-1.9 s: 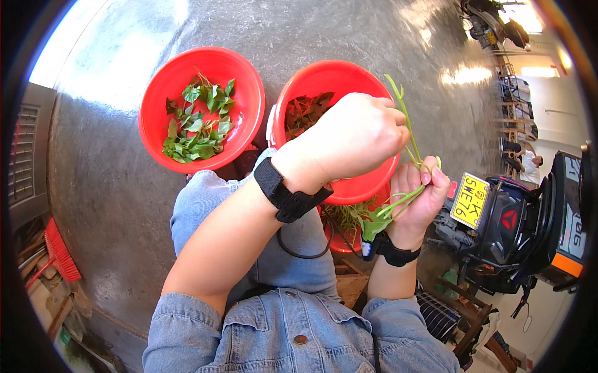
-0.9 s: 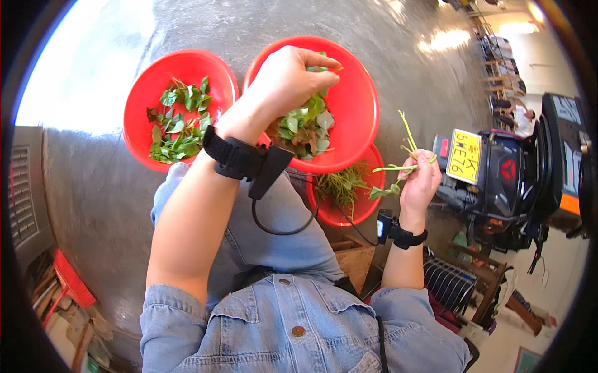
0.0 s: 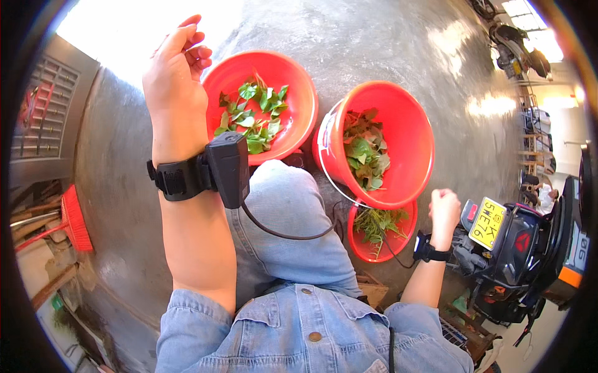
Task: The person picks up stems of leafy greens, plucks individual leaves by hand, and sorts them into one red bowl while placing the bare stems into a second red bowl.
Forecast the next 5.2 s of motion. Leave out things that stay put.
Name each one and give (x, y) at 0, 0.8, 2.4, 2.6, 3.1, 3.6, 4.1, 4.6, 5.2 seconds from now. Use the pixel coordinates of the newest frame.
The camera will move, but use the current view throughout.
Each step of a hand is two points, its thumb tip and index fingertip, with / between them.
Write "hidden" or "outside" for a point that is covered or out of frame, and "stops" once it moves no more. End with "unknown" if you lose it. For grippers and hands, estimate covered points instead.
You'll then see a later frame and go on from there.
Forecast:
leafy green sprig: (267, 98) (261, 100) (411, 127) (408, 137) (423, 146) (431, 148) (422, 148) (417, 137) (430, 169)
left hand: (189, 26)/(197, 17) (172, 61)/(181, 53) (406, 128)/(407, 125) (405, 136)/(412, 130) (398, 85)/(399, 74) (418, 134)/(423, 127) (400, 130)/(401, 124) (398, 94)/(401, 96) (423, 141)/(424, 136)
right hand: (434, 187)/(435, 193) (269, 106)/(271, 99) (455, 149)/(469, 126) (434, 156)/(438, 138) (464, 165)/(462, 156) (464, 167)/(464, 157) (457, 170)/(458, 159) (434, 173)/(438, 160) (464, 176)/(462, 166)

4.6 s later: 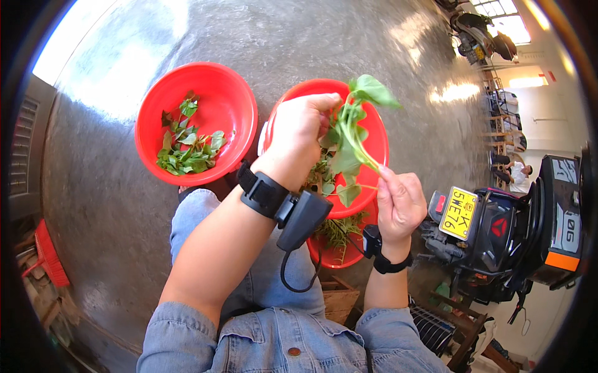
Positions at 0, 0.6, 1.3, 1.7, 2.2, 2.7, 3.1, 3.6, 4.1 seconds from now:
leafy green sprig: (353, 142) (375, 176) (359, 170) (378, 161) (367, 150) (373, 153) (385, 148) (375, 146) (371, 153)
handful of plucked green leaves: hidden hidden (326, 99) (338, 115) (353, 135) (336, 122) (343, 129) (349, 138) (323, 108)
left hand: (333, 92)/(336, 94) (365, 144)/(366, 138) (336, 71)/(337, 72) (369, 146)/(364, 139) (364, 109)/(363, 111) (353, 81)/(352, 84) (367, 126)/(364, 117) (358, 101)/(359, 108) (322, 51)/(331, 58)
right hand: (384, 178)/(386, 165) (423, 175)/(420, 165) (403, 181)/(404, 169) (409, 166)/(410, 154) (389, 167)/(391, 156) (407, 169)/(405, 159) (409, 167)/(402, 155) (388, 170)/(387, 162) (398, 166)/(396, 161)

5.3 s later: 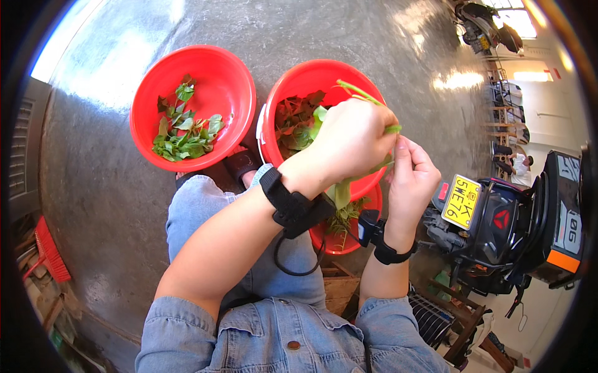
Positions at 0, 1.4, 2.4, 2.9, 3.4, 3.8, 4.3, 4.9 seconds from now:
leafy green sprig: (385, 123) (385, 123) (390, 98) (417, 179) hidden hidden hidden hidden
bunch of leafy green stems: (181, 145) (181, 145) (181, 145) (181, 145) (181, 145) (181, 145) (175, 149) (159, 103)
handful of plucked green leaves: (327, 126) (357, 133) (365, 147) (357, 124) hidden hidden hidden hidden
left hand: (384, 133)/(380, 127) (377, 104)/(372, 100) (378, 116)/(375, 110) (372, 132)/(370, 107) (370, 117)/(370, 96) (147, 41)/(148, 31) (80, 73)/(85, 66) (100, 72)/(97, 62)
right hand: (399, 139)/(394, 136) (399, 134)/(394, 132) (404, 117)/(398, 116) (426, 191)/(424, 189) (409, 189)/(417, 185) (228, 103)/(232, 88) (199, 152)/(194, 154) (179, 94)/(185, 99)

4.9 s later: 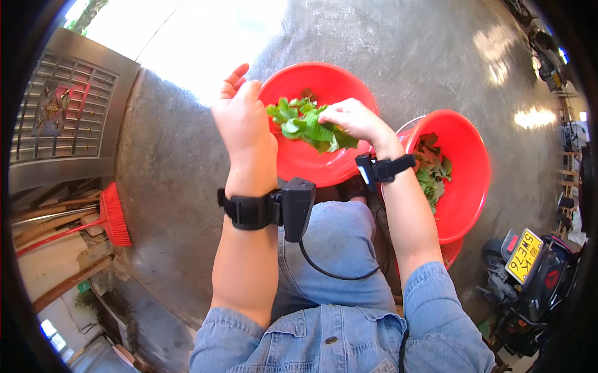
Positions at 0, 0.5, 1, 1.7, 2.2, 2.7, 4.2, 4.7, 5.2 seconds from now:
bunch of leafy green stems: (310, 125) (311, 91) (313, 78) (482, 117) (510, 194) (530, 174) (493, 165) (514, 173) (521, 185)
left hand: (254, 78)/(245, 64) (308, 75)/(316, 78) (291, 72)/(307, 74) (442, 101)/(445, 104) (474, 137)/(474, 128) (476, 188)/(483, 162) (500, 184)/(506, 166) (450, 122)/(458, 112) (485, 167)/(488, 158)
right hand: (321, 117)/(323, 123) (344, 85)/(328, 86) (376, 102)/(384, 91) (490, 160)/(490, 149) (523, 232)/(520, 224) (533, 220)/(529, 211) (500, 197)/(492, 192) (524, 213)/(518, 211) (516, 214)/(510, 216)

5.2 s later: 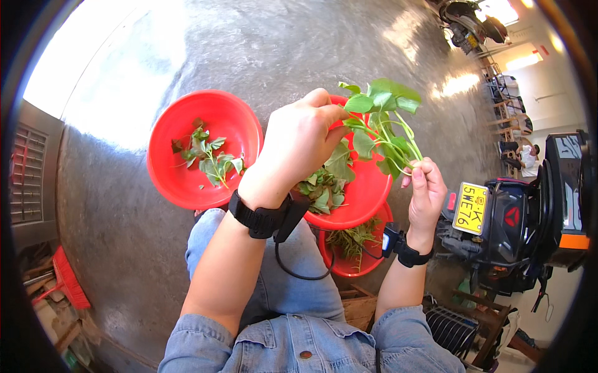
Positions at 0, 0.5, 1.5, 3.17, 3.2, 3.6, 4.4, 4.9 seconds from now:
bunch of leafy green stems: (383, 126) (367, 131) (369, 145) (382, 145) (381, 145) (373, 147) (365, 150) (376, 156)
left hand: (343, 129)/(344, 118) (344, 113)/(346, 115) (332, 97)/(330, 94) (359, 143)/(362, 134) (359, 143)/(362, 135) (360, 129)/(359, 126) (349, 120)/(347, 121) (303, 95)/(306, 91)
right hand: (415, 165)/(410, 170) (387, 175)/(389, 178) (391, 181)/(394, 184) (409, 175)/(405, 181) (408, 175)/(405, 182) (392, 183)/(395, 189) (386, 183)/(387, 190) (416, 186)/(409, 196)

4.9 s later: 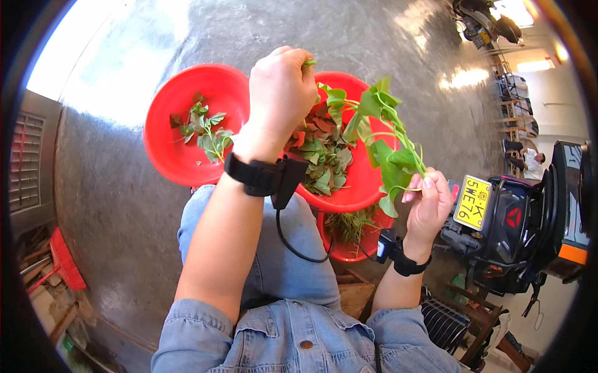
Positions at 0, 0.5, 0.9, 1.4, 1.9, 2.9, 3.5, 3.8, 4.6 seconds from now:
bunch of leafy green stems: (385, 138) (387, 157) (380, 147) (374, 148) (384, 144) (406, 124) (373, 108) (367, 107) (425, 148)
left hand: (310, 68)/(314, 65) (364, 120)/(377, 112) (384, 107)/(385, 107) (334, 62)/(336, 63) (383, 136)/(382, 126) (358, 94)/(356, 96) (392, 154)/(393, 147) (395, 139)/(392, 134) (348, 112)/(340, 104)
right hand: (425, 174)/(417, 184) (428, 177)/(419, 186) (409, 175)/(401, 185) (410, 170)/(397, 181) (427, 163)/(411, 173) (453, 160)/(439, 170) (426, 151)/(407, 159) (420, 151)/(403, 160) (478, 188)/(467, 199)

